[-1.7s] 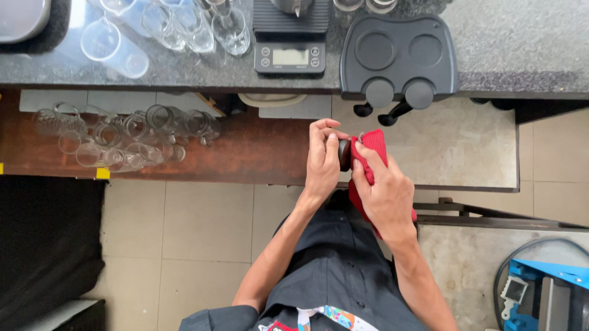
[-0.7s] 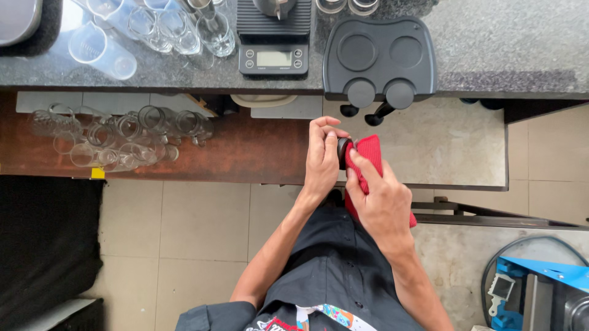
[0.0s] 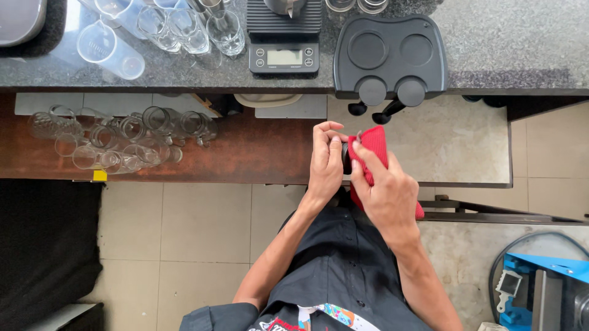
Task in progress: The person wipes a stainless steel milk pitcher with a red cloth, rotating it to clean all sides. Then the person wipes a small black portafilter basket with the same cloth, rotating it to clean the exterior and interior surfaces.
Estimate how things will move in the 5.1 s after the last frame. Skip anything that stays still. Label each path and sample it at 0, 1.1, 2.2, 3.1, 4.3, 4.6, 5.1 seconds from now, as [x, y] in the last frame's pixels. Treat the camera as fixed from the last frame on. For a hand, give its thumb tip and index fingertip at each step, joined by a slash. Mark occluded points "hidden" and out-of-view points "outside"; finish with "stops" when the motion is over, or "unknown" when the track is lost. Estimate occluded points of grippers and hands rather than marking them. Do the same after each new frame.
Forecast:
black and steel round coffee tamper: [346, 157] [359, 163] [383, 154] [382, 157] [383, 163] [387, 164] [387, 168]
red cloth: [369, 160] [385, 160] [414, 161] [411, 164] [414, 169] [418, 165] [417, 173]
left hand: [336, 138]/[339, 128] [345, 145]/[348, 135] [369, 136]/[372, 125] [369, 136]/[373, 126] [368, 142]/[372, 132] [372, 146]/[376, 137] [371, 149]/[374, 139]
right hand: [356, 166]/[357, 145] [373, 165]/[372, 147] [398, 172]/[399, 152] [397, 173]/[396, 153] [398, 176]/[399, 158] [403, 168]/[402, 151] [402, 169]/[403, 152]

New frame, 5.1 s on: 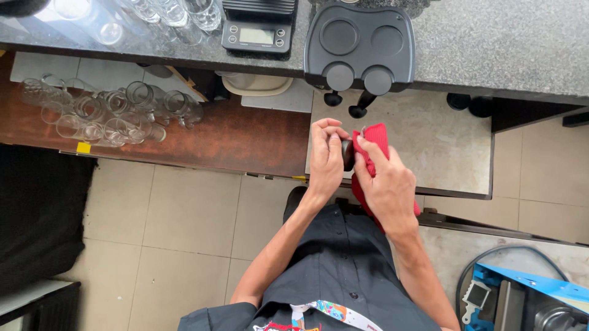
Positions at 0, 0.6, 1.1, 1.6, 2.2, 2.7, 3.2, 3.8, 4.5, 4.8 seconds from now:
black and steel round coffee tamper: [348, 154] [332, 143] [334, 147] [318, 145] [323, 144] [324, 147] [327, 154] [324, 150] [323, 148] [313, 146]
red cloth: [371, 158] [354, 182] [357, 169] [343, 165] [345, 168] [345, 165] [350, 168] [345, 161] [345, 160] [330, 170]
left hand: [334, 134]/[337, 124] [315, 124]/[322, 119] [331, 136]/[335, 136] [317, 137]/[320, 136] [322, 136]/[324, 137] [321, 137]/[322, 139] [311, 140]/[334, 138] [310, 137]/[328, 135] [305, 135]/[326, 133] [295, 138]/[315, 134]
right hand: [357, 154]/[360, 137] [348, 165]/[351, 148] [345, 168]/[348, 149] [328, 169]/[330, 149] [335, 170]/[335, 154] [335, 168]/[336, 150] [339, 165]/[342, 148] [333, 164]/[337, 146] [334, 156]/[337, 139] [318, 176]/[319, 158]

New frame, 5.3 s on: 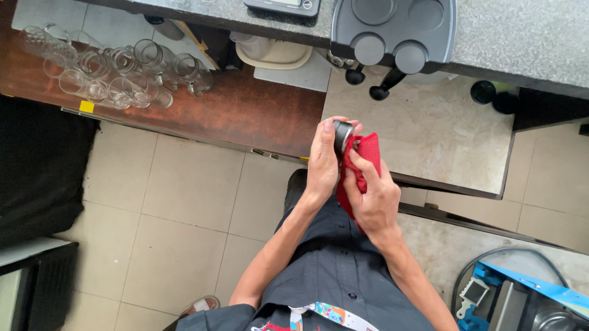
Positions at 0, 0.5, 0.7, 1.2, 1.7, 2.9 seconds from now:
black and steel round coffee tamper: [342, 137] [337, 132] [344, 134] [341, 130] [330, 128] [342, 132]
red cloth: [361, 165] [359, 160] [367, 146] [368, 146] [362, 147] [376, 156]
left hand: [324, 125]/[345, 122] [319, 122]/[338, 117] [329, 120]/[344, 118] [323, 119]/[340, 114] [336, 124]/[328, 122] [323, 128]/[337, 130]
right hand: [347, 169]/[351, 149] [345, 157]/[351, 138] [354, 148]/[359, 127] [355, 147]/[360, 128] [349, 157]/[351, 135] [367, 148]/[370, 128]

